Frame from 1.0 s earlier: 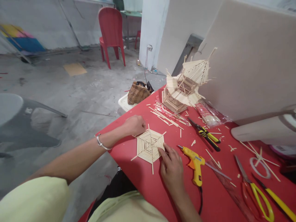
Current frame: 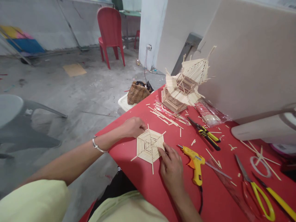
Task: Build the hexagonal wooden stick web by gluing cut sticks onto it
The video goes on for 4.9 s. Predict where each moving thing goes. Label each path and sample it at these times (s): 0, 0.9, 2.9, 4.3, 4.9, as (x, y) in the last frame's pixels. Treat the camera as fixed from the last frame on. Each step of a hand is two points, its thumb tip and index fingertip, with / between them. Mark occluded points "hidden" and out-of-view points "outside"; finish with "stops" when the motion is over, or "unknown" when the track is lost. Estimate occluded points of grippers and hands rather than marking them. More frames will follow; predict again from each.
short cut wooden stick: hidden (143, 131) (139, 134) (129, 145) hidden
left hand: (140, 132)/(142, 136) (143, 130)/(141, 136) (135, 138)/(136, 139) (130, 148)/(132, 149) (134, 139)/(136, 140)
right hand: (165, 158)/(158, 148) (166, 159)/(158, 148) (166, 160)/(164, 146) (156, 163)/(156, 155) (163, 164)/(156, 157)

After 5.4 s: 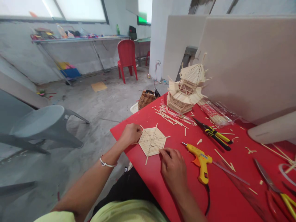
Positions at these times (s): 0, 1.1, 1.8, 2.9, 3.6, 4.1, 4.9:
short cut wooden stick: hidden hidden hidden hidden (139, 129) (143, 125) hidden
left hand: (139, 133)/(141, 136) (141, 130)/(143, 133) (140, 131)/(142, 131) (142, 130)/(143, 133) (137, 132)/(139, 132) (141, 126)/(143, 127) (148, 125)/(150, 127)
right hand: (165, 156)/(159, 149) (165, 156)/(159, 150) (165, 156)/(159, 150) (165, 156)/(159, 149) (161, 158)/(156, 151) (164, 155)/(161, 148) (158, 157)/(157, 148)

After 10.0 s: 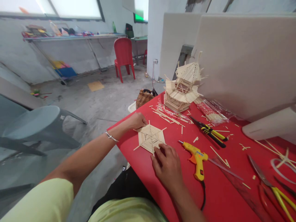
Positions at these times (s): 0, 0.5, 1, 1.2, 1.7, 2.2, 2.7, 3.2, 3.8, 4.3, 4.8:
yellow hot glue gun: (198, 156) (198, 156) (198, 156) (198, 156) (198, 156) (198, 156) (198, 156) (198, 156) (198, 158) (199, 110) (194, 96)
short cut wooden stick: hidden hidden hidden hidden hidden (145, 123) (132, 128) (136, 126) (152, 121) (150, 117) (149, 120)
left hand: (145, 126)/(148, 127) (144, 126)/(147, 128) (144, 126)/(147, 128) (144, 126)/(147, 128) (143, 127)/(146, 128) (145, 126)/(146, 126) (130, 133)/(132, 130) (135, 130)/(136, 129) (149, 122)/(151, 123) (149, 118)/(149, 119) (146, 121)/(148, 123)
right hand: (155, 156)/(154, 148) (155, 156)/(154, 148) (155, 156)/(154, 148) (155, 156)/(154, 148) (155, 156)/(154, 148) (161, 152)/(161, 141) (162, 156)/(159, 148) (163, 157)/(159, 150) (195, 174)/(202, 169) (188, 126)/(193, 124) (189, 110)/(189, 108)

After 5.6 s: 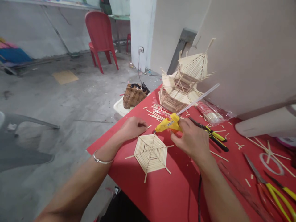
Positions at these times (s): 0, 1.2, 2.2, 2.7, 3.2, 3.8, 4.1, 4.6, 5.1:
yellow hot glue gun: (171, 123) (176, 128) (177, 130) (176, 130) (173, 131) (171, 131) stops
short cut wooden stick: (148, 127) hidden hidden hidden (149, 141) stops
left hand: (145, 129)/(147, 131) (143, 143)/(144, 147) (144, 144)/(145, 147) (144, 144)/(145, 146) (143, 145)/(145, 147) (142, 141)/(143, 144) stops
right hand: (173, 130)/(177, 124) (177, 135)/(182, 131) (179, 137)/(184, 133) (178, 138)/(182, 133) (176, 138)/(178, 131) (175, 138)/(176, 132) stops

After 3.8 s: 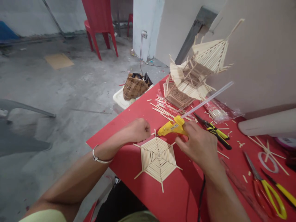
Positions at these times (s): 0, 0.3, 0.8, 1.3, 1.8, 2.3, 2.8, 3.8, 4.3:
yellow hot glue gun: (175, 126) (175, 127) (175, 127) (173, 127) (171, 129) (165, 133) (159, 136) (156, 139) (160, 137)
short cut wooden stick: (153, 133) (153, 134) (153, 134) (152, 134) (151, 134) (140, 140) stops
right hand: (180, 134)/(182, 128) (180, 134)/(182, 129) (181, 134)/(182, 128) (180, 135)/(181, 130) (177, 136)/(179, 132) (173, 139)/(173, 132) (167, 141)/(167, 135) (167, 142)/(165, 139) (167, 140)/(168, 134)

